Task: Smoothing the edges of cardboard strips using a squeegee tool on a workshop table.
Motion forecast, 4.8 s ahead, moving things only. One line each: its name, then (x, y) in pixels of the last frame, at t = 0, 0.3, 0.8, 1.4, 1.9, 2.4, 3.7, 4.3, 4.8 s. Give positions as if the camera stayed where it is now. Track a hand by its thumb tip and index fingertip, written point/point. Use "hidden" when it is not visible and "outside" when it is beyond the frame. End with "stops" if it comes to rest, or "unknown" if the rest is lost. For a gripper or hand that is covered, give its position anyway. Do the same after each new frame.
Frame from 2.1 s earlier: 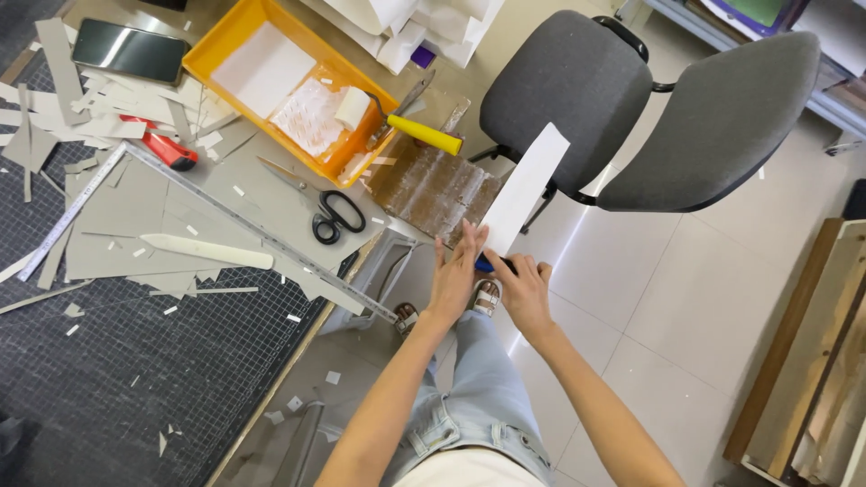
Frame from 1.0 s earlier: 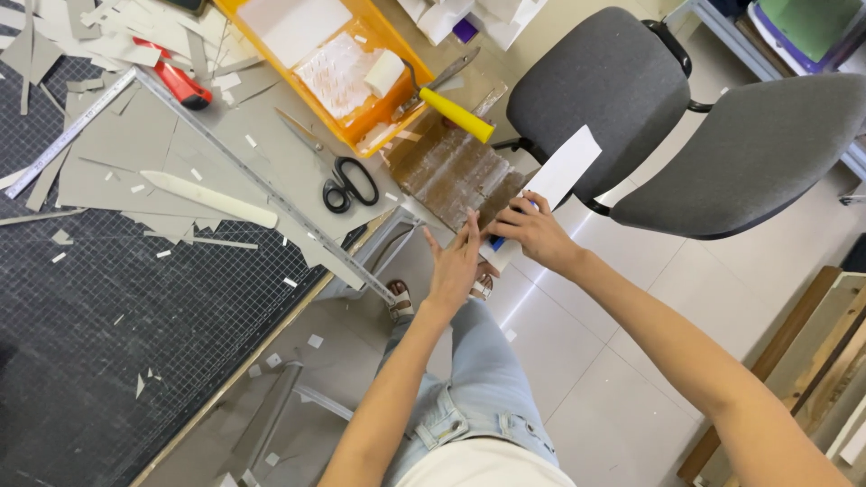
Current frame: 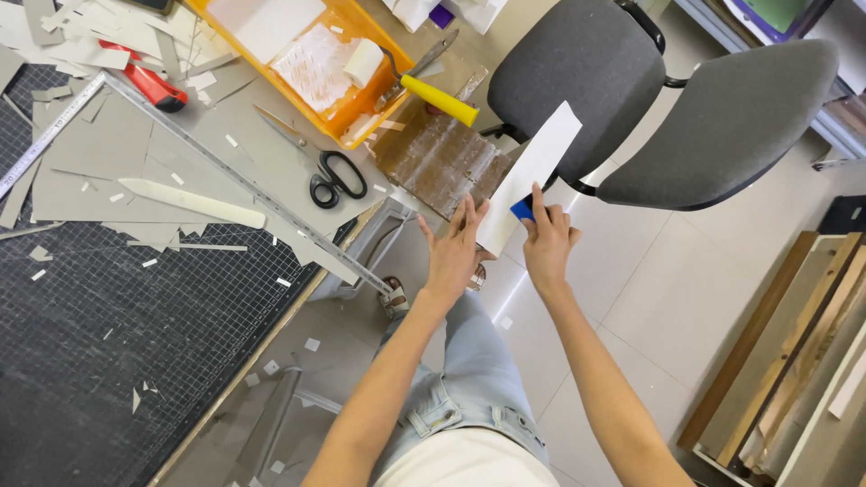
blue squeegee with black felt edge: (525, 208) (521, 199) (494, 229) (496, 246) (495, 239) (535, 180) (468, 275) (495, 274) (517, 228)
cream cardboard tray with white flaps: (528, 177) (527, 173) (532, 171) (531, 172) (535, 171) (533, 181) (480, 234) stops
left hand: (493, 255)/(480, 197) (497, 257)/(476, 198) (493, 257)/(476, 197) (486, 250)/(477, 197) (492, 248)/(474, 195) (496, 257)/(478, 197) (536, 200)/(540, 178) (529, 186)/(543, 180) (527, 176)/(543, 179)
right hand: (522, 224)/(527, 195) (523, 220)/(515, 196) (515, 232)/(500, 210) (513, 251)/(496, 226) (507, 251)/(495, 223) (543, 196)/(532, 164) (480, 245)/(486, 243) (489, 283)/(479, 276) (513, 227)/(504, 226)

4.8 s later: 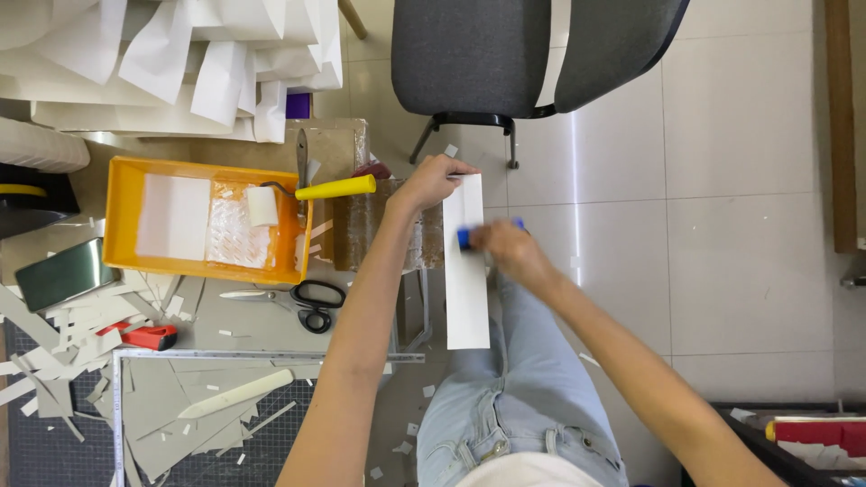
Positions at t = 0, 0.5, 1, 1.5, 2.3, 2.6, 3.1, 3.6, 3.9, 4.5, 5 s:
blue squeegee with black felt edge: (484, 235) (482, 190) (479, 202) (481, 222) (474, 195) (471, 184) (503, 211) (484, 200) (475, 156) (488, 175) (499, 195)
cream cardboard tray with white flaps: (465, 261) (465, 264) (465, 268) (467, 266) (466, 265) (466, 258) (472, 256) (465, 260) (481, 258) (493, 251) (482, 254)
left hand: (461, 182)/(478, 173) (457, 185)/(477, 176) (455, 186)/(476, 179) (449, 190)/(470, 155) (446, 187)/(469, 156) (449, 182)/(472, 150) (464, 202)/(464, 193) (484, 213)/(474, 182) (466, 174)/(466, 139) (480, 189)/(486, 147) (487, 204)/(498, 170)
right hand: (481, 238)/(473, 242) (486, 203)/(470, 203) (485, 203)/(468, 204) (483, 223)/(467, 226) (492, 207)/(471, 204) (489, 198)/(468, 197) (497, 234)/(485, 208) (472, 248)/(472, 223) (478, 248)/(481, 213) (485, 242)/(492, 200) (482, 251)/(487, 209)

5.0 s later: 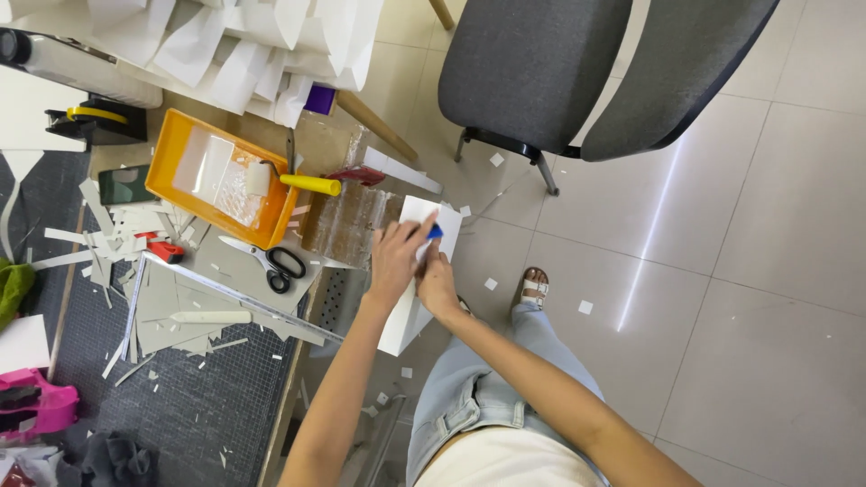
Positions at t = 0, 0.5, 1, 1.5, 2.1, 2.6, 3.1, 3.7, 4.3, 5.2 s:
blue squeegee with black felt edge: (432, 231) (418, 231) (412, 205) (398, 250) (398, 255) (393, 257) (406, 222) (389, 285) (441, 271) (435, 276)
cream cardboard tray with white flaps: (418, 276) (421, 277) (425, 282) (417, 275) (420, 269) (409, 266) (424, 213) (419, 213) (403, 221) (421, 213)
left hand: (421, 235)/(433, 209) (417, 239)/(406, 208) (418, 215)/(400, 189) (402, 261)/(385, 231) (400, 268)/(383, 238) (397, 273)/(378, 241) (411, 236)/(392, 206) (392, 300)/(374, 271) (427, 277)/(439, 266) (436, 231)/(429, 201)
right hand: (418, 274)/(439, 237) (416, 276)/(438, 240) (419, 275)/(440, 237) (414, 261)/(439, 230) (428, 224)/(453, 198) (390, 356)/(394, 285) (414, 300)/(414, 230) (410, 298)/(416, 231) (436, 284)/(438, 260) (423, 285)/(433, 275)

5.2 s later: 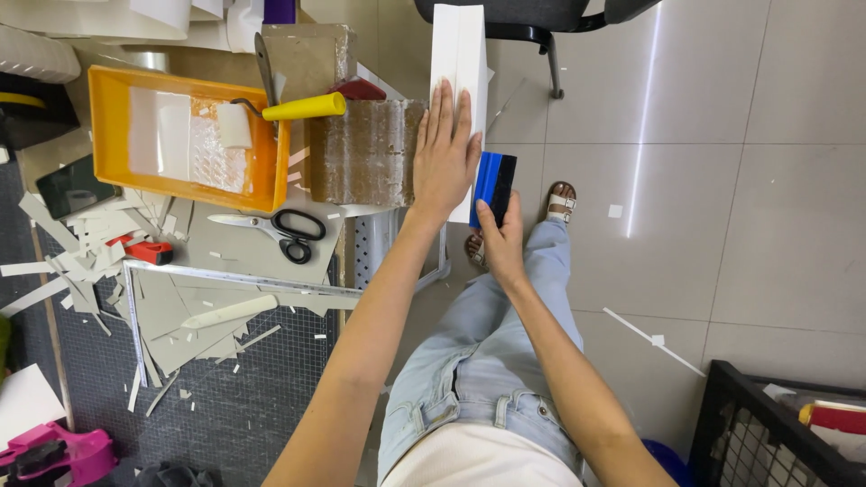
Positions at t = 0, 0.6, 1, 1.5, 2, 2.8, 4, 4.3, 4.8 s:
blue squeegee with black felt edge: (492, 188) (490, 183) (494, 139) (500, 38) outside outside (490, 11) (513, 8) (492, 219)
cream cardboard tray with white flaps: (457, 112) (456, 112) (456, 107) (454, 101) (454, 96) (461, 95) (459, 99) (460, 104) (459, 106)
left hand: (479, 132)/(466, 91) (478, 130)/(464, 88) (461, 125)/(454, 87) (484, 127)/(459, 80) (474, 127)/(465, 74) (475, 126)/(468, 73) (475, 131)/(466, 77) (476, 126)/(465, 80) (483, 128)/(466, 95)
right hand: (482, 202)/(488, 189) (480, 194)/(486, 179) (484, 147)/(487, 143) (489, 53)/(494, 50) outside outside outside outside (494, 230)/(498, 220)

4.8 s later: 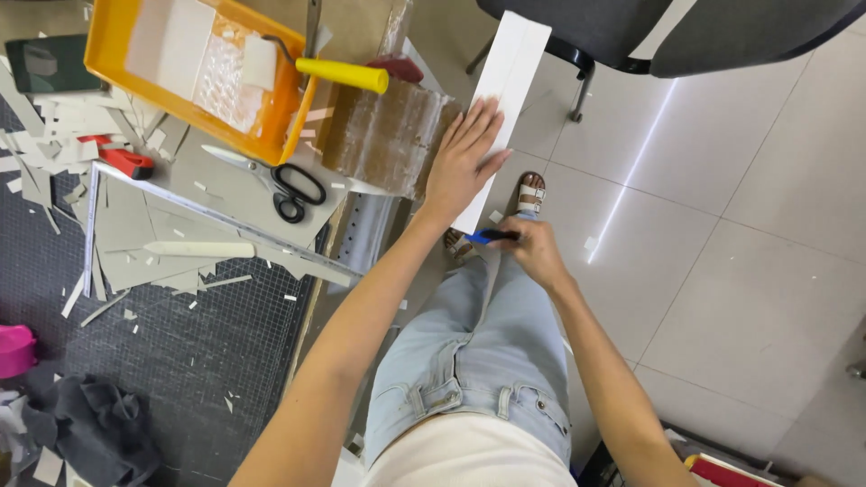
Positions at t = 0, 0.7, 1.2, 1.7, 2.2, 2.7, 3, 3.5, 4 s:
blue squeegee with black felt edge: (491, 237) (509, 113) (467, 210) (484, 173) (482, 177) (511, 99) (470, 246) (485, 209) (490, 139)
cream cardboard tray with white flaps: (497, 123) (490, 120) (486, 116) (485, 120) (484, 122) (493, 119) (476, 172) (469, 205) (466, 206)
left hand: (513, 151)/(507, 115) (480, 227)/(455, 169) (473, 223)/(432, 161) (478, 229)/(432, 162) (479, 223)/(414, 205) (479, 215)/(467, 199) (465, 254)/(452, 241) (460, 284)/(443, 270) (458, 286)/(441, 269)
right hand: (490, 247)/(496, 240) (511, 122)/(503, 92) (476, 205)/(459, 186) (493, 187)/(473, 170) (500, 176)/(472, 161) (524, 114)/(504, 90) (478, 239)/(453, 225) (502, 207)/(470, 193) (510, 142)/(487, 124)

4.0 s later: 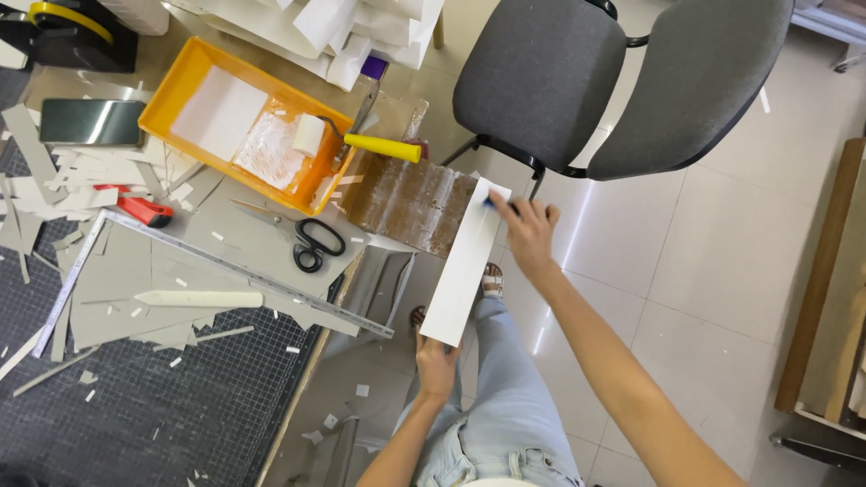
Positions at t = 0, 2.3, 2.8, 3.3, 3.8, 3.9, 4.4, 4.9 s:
blue squeegee with black felt edge: (494, 203) hidden hidden outside outside outside outside (467, 429)
cream cardboard tray with white flaps: (465, 262) hidden hidden outside outside outside outside outside
left hand: (458, 337)/(443, 320) outside outside outside outside outside outside outside

